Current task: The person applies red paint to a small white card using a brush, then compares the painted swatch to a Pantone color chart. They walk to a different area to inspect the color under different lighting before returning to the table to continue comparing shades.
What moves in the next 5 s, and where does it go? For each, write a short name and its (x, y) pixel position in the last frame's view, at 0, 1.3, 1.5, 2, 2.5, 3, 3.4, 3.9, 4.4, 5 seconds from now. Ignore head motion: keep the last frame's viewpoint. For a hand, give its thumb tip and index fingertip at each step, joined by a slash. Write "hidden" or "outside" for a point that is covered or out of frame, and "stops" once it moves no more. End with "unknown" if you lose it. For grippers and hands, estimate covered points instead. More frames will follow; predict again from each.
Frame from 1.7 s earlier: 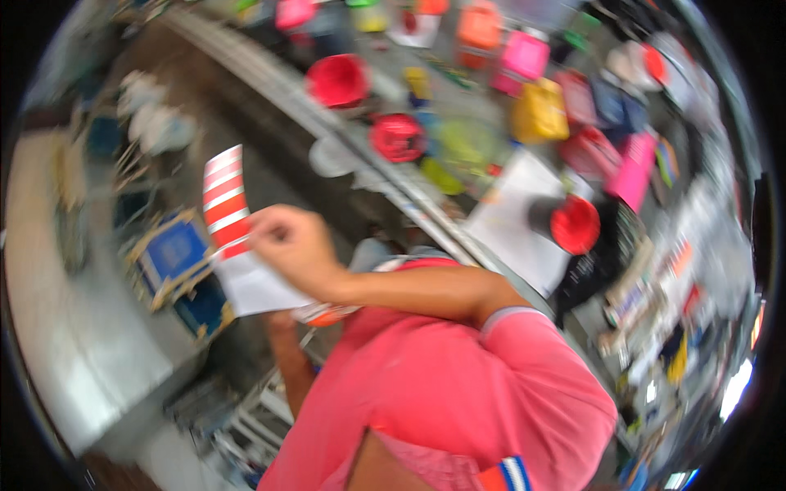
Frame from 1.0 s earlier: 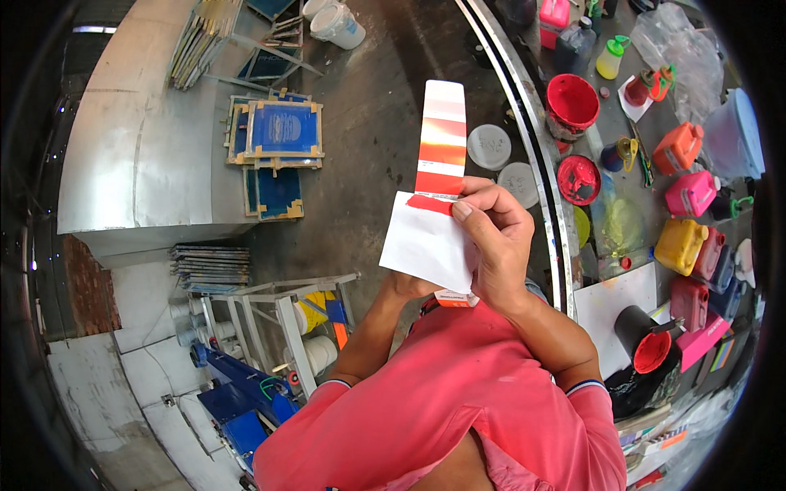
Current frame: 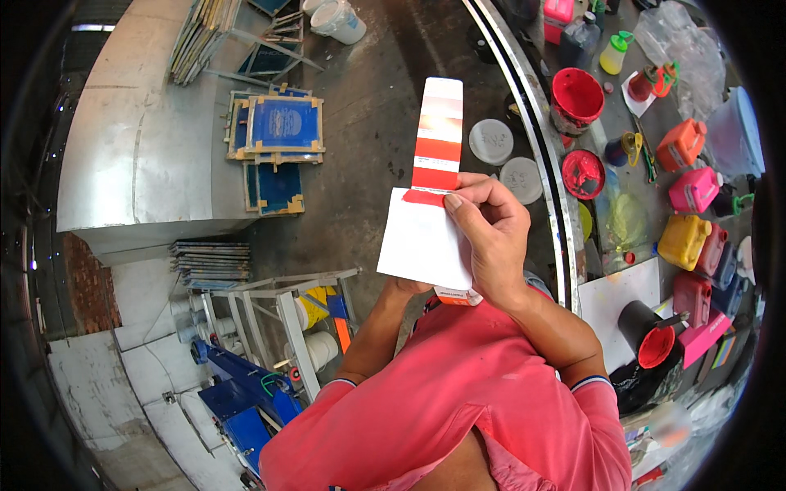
Pantone color fan guide with orange cover: (435, 196) (537, 267) (530, 254) (531, 251) (530, 265) (561, 384) (540, 366) (534, 361) (538, 368) (538, 371)
small white card with red swatch: (425, 237) (538, 275) (542, 265) (545, 259) (537, 278) (558, 388) (541, 382) (542, 375) (538, 374) (535, 372)
left hand: (442, 274)/(437, 205) (502, 287)/(528, 275) (499, 287)/(521, 273) (488, 285)/(519, 267) (488, 287)/(518, 278) (523, 386)/(544, 383) (511, 384)/(524, 371) (505, 378)/(522, 361) (509, 382)/(524, 370) (512, 375)/(523, 367)
right hand: (453, 198)/(453, 199) (557, 287)/(558, 287) (557, 279)/(559, 279) (564, 274)/(565, 274) (554, 292)/(554, 292) (563, 407)/(563, 407) (550, 388)/(549, 387) stops

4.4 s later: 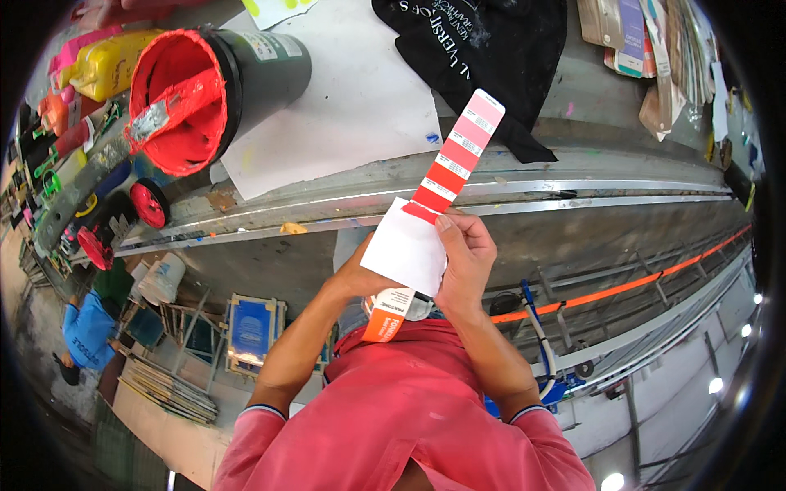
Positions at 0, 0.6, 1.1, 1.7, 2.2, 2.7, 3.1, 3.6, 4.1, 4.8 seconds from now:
Pantone color fan guide with orange cover: (424, 211) (434, 206) (433, 208) (430, 210) (428, 211) (431, 209) (438, 274) (509, 78) (529, 55) (534, 40)
small white card with red swatch: (405, 247) (416, 235) (417, 236) (417, 235) (418, 234) (418, 234) (470, 237) (621, 214) (594, 187) (449, 182)
left hand: (417, 285)/(420, 238) (416, 267)/(425, 227) (418, 267)/(427, 222) (418, 271)/(428, 228) (420, 272)/(430, 228) (421, 269)/(430, 230) (454, 309)/(465, 260) (564, 53)/(543, 35) (549, 34)/outside (387, 204)/(390, 195)
right hand: (442, 222)/(440, 219) (450, 218)/(447, 218) (452, 215)/(447, 215) (452, 216)/(447, 216) (452, 214)/(447, 214) (451, 214)/(448, 214) (522, 232)/(527, 226) (661, 232)/(654, 221) (632, 199)/(627, 193) (489, 157)/(492, 171)

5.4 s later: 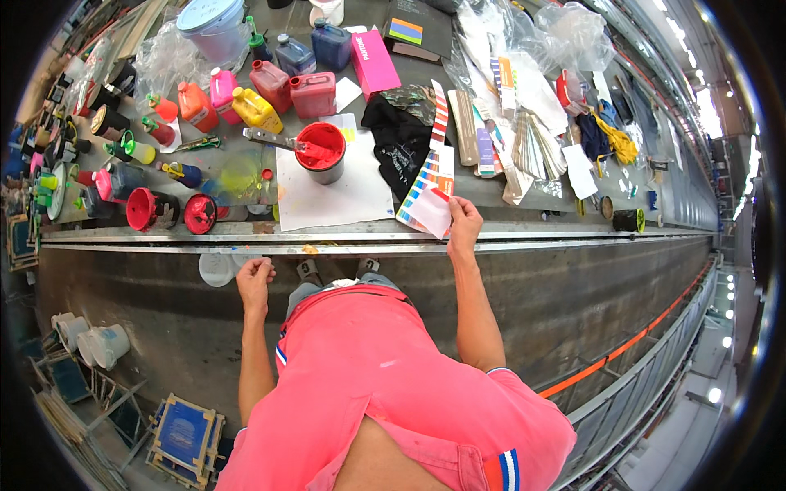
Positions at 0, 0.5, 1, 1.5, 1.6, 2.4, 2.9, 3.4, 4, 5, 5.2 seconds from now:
small white card with red swatch: (431, 212) (441, 217) (474, 196) stops
long metal spatula coated in red ink: (289, 144) (289, 144) (289, 144) (309, 153) (314, 155) (347, 171) (347, 175) (363, 204) (336, 164) (393, 201) (362, 206)
left hand: (267, 261)/(269, 260) (294, 266)/(297, 268) (305, 249)/(307, 249) (333, 191)/(299, 155) (346, 187)/(309, 143) (354, 184)/(332, 144) (350, 182)/(329, 142) (351, 182)/(331, 143) (344, 186)/(323, 146) stops
right hand: (452, 199)/(449, 198) (463, 205)/(460, 205) (499, 193)/(497, 192) (300, 156)/(276, 129) (284, 146)/(262, 132) (352, 188)/(357, 184) (387, 211)/(379, 183) (382, 245)/(378, 241) (346, 203)/(342, 209) (405, 243)/(403, 245) (378, 243)/(384, 239)

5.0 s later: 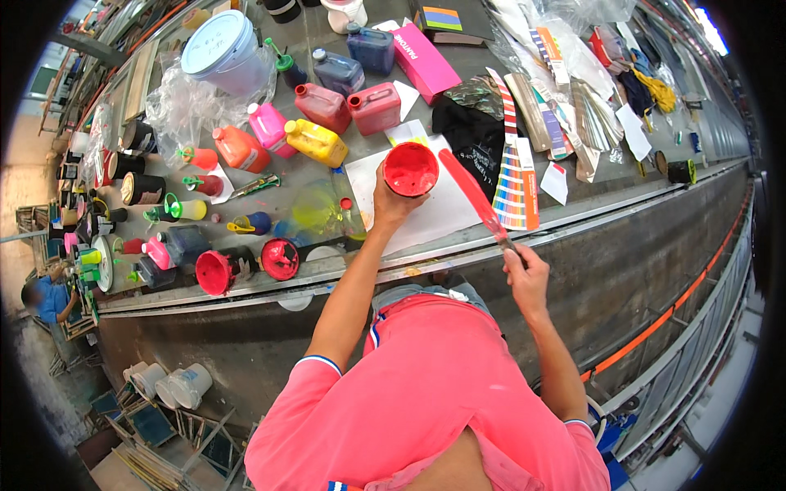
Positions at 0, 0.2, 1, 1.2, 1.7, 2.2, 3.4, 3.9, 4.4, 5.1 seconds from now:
small white card with red swatch: (555, 183) (555, 183) (555, 183) (555, 183) (555, 183) (555, 183) (555, 183) (555, 183) (560, 186) (508, 140)
long metal spatula coated in red ink: (483, 209) (452, 219) (430, 205) (451, 229) (419, 199) (402, 206) (434, 214) (469, 150) (462, 155) (460, 140)
left hand: (429, 195)/(392, 158) (427, 196)/(392, 158) (423, 199)/(391, 161) (422, 199)/(398, 165) (416, 200)/(396, 170) (407, 198)/(384, 172) (472, 240)/(469, 235) (535, 183)/(527, 175) (549, 184)/(547, 180) (490, 131)/(484, 132)
right hand: (508, 253)/(504, 253) (481, 257)/(484, 251) (463, 251)/(468, 231) (490, 275)/(494, 258) (463, 242)/(467, 218) (459, 249)/(450, 219) (520, 207)/(511, 188) (561, 167)/(556, 149) (557, 161)/(550, 147) (545, 141)/(535, 128)

